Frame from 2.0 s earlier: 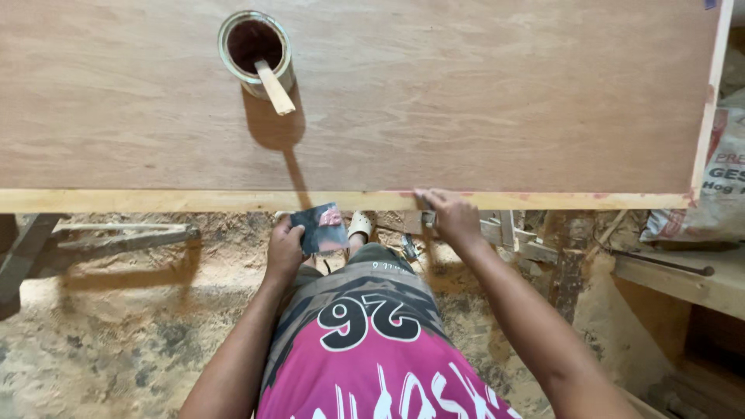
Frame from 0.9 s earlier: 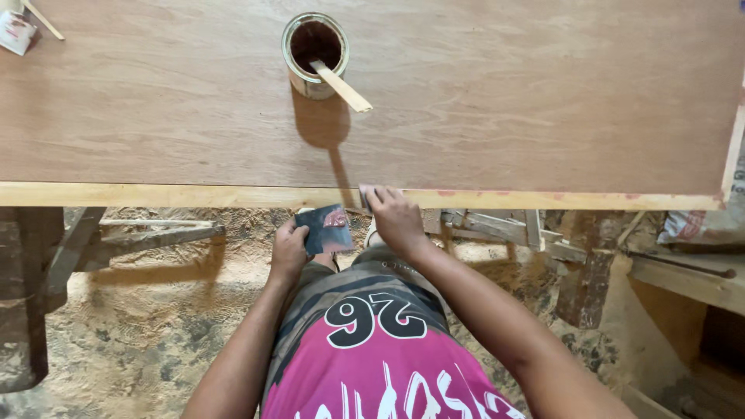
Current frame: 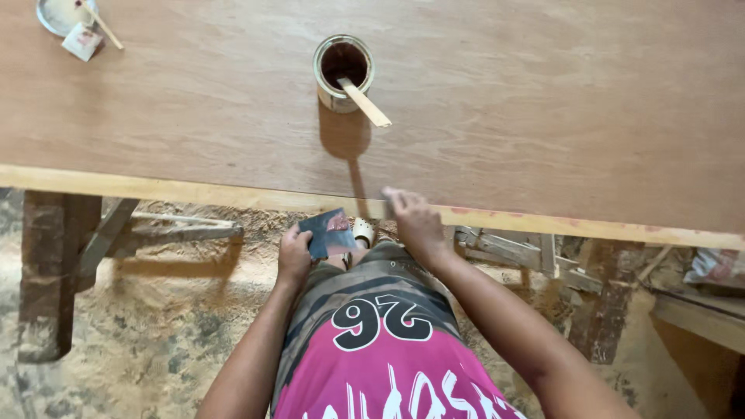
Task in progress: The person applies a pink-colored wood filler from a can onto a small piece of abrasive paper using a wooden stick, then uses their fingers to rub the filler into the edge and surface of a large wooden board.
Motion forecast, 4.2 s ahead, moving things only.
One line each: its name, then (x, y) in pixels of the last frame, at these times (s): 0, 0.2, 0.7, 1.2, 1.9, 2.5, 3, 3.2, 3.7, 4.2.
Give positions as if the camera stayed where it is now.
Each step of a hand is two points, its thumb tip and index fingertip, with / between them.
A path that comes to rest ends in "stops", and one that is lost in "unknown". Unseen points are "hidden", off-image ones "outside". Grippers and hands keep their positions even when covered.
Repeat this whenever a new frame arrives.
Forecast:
metal scraper plate with pink filler: (327, 234) (324, 231) (334, 223) (330, 220) (276, 216) (275, 229) (277, 237) stops
dark metal scraper blade: (392, 203) (371, 222) (368, 216) (340, 244) (372, 213) (374, 219) (349, 218) (360, 222) (389, 219) (341, 217)
left hand: (310, 232)/(320, 228) (307, 229)/(315, 226) (308, 217)/(313, 216) (317, 207)/(321, 211) (257, 213)/(268, 213) (257, 226)/(266, 227) (258, 233)/(269, 231) (257, 232)/(267, 230) (262, 229)/(272, 227) (258, 235)/(267, 227)
right hand: (397, 216)/(391, 196) (379, 226)/(370, 207) (385, 215)/(357, 213) (363, 240)/(336, 240) (384, 202)/(368, 198) (379, 219)/(372, 217) (359, 215)/(347, 204) (370, 222)/(362, 217) (392, 217)/(386, 211) (349, 224)/(339, 211)

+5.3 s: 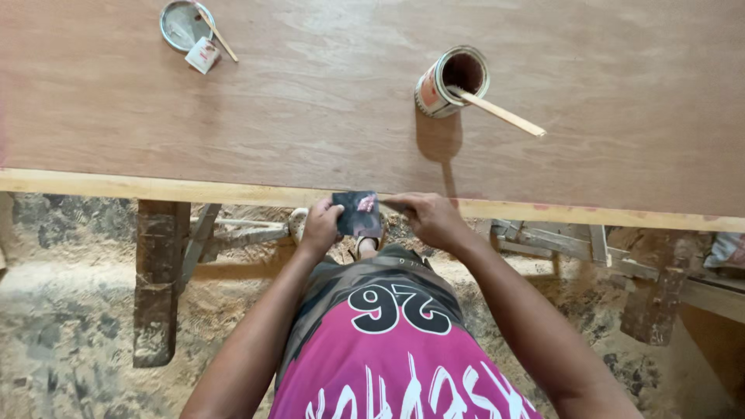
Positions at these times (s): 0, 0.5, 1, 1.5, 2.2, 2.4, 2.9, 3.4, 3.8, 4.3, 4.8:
metal scraper plate with pink filler: (356, 214) (364, 200) (327, 191) (323, 212) (320, 220) (320, 215) (324, 218) (332, 213) (344, 218) (343, 198) (298, 196)
dark metal scraper blade: (393, 207) (375, 215) (426, 203) (424, 197) (401, 213) (408, 203) (398, 222) (431, 205) (371, 203) (357, 216) (395, 193)
left hand: (340, 208)/(349, 209) (350, 192)/(360, 192) (309, 188)/(320, 185) (303, 211)/(313, 208) (302, 214)/(312, 210) (301, 216)/(311, 214) (306, 214)/(316, 214) (314, 212)/(324, 212) (329, 210)/(338, 211) (326, 191)/(336, 191) (280, 198)/(290, 197)
right hand: (404, 213)/(386, 198) (392, 218)/(368, 206) (437, 192)/(422, 191) (440, 200)/(419, 191) (416, 214)/(398, 196) (417, 213)/(406, 195) (408, 216)/(392, 209) (434, 211)/(424, 204) (373, 206)/(359, 194) (365, 223)/(343, 211) (409, 184)/(392, 180)

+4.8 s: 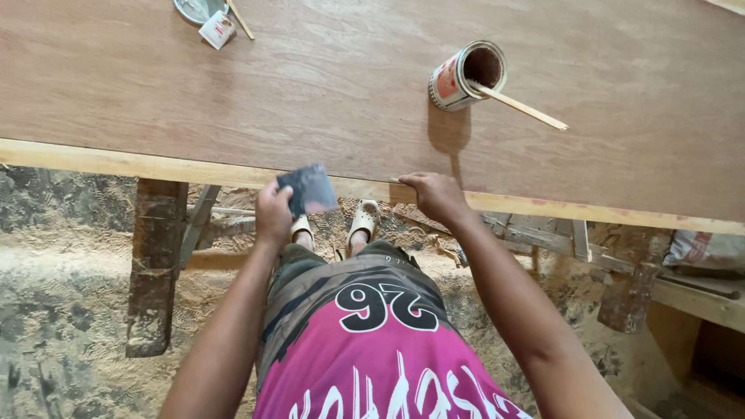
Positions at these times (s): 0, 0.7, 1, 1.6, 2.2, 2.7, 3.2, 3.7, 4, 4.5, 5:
metal scraper plate with pink filler: (307, 190) (298, 216) (295, 218) (293, 223) (298, 219) (301, 210) (278, 220) (293, 200) (312, 195) (318, 167) (311, 174)
dark metal scraper blade: (402, 191) (375, 191) (369, 187) (387, 190) (403, 203) (441, 195) (365, 180) (389, 200) (372, 216) (365, 207) (391, 144)
left hand: (288, 190)/(299, 190) (283, 213)/(293, 209) (279, 216)/(289, 214) (276, 221)/(286, 221) (281, 218)/(291, 213) (284, 207)/(294, 207) (260, 218)/(270, 214) (276, 199)/(283, 183) (293, 195)/(299, 176) (294, 168)/(302, 147) (288, 164)/(309, 145)
right hand: (417, 183)/(399, 179) (391, 201)/(377, 184) (377, 199)/(370, 180) (397, 204)/(387, 183) (411, 206)/(402, 195) (450, 200)/(441, 183) (377, 184)/(361, 175) (398, 204)/(399, 209) (367, 232)/(368, 215) (366, 211)/(360, 191) (393, 133)/(396, 131)

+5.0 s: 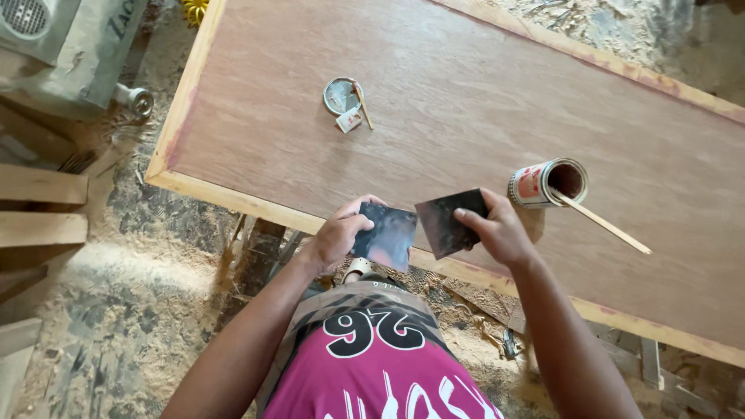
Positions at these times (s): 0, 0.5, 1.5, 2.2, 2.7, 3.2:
metal scraper plate with pink filler: (384, 235) (388, 227) (310, 230) (316, 258) (327, 257) (345, 248)
dark metal scraper blade: (452, 222) (433, 238) (443, 251) (431, 268) (411, 261) (417, 271)
left hand: (369, 225)/(387, 212) (375, 214)/(391, 205) (293, 225)/(301, 209) (298, 254)/(305, 240) (312, 252)/(322, 240) (333, 242)/(342, 231)
right hand: (456, 213)/(457, 213) (438, 228)/(439, 227) (446, 250)/(448, 247) (442, 267)/(435, 262) (417, 268)/(409, 254) (416, 277)/(411, 264)

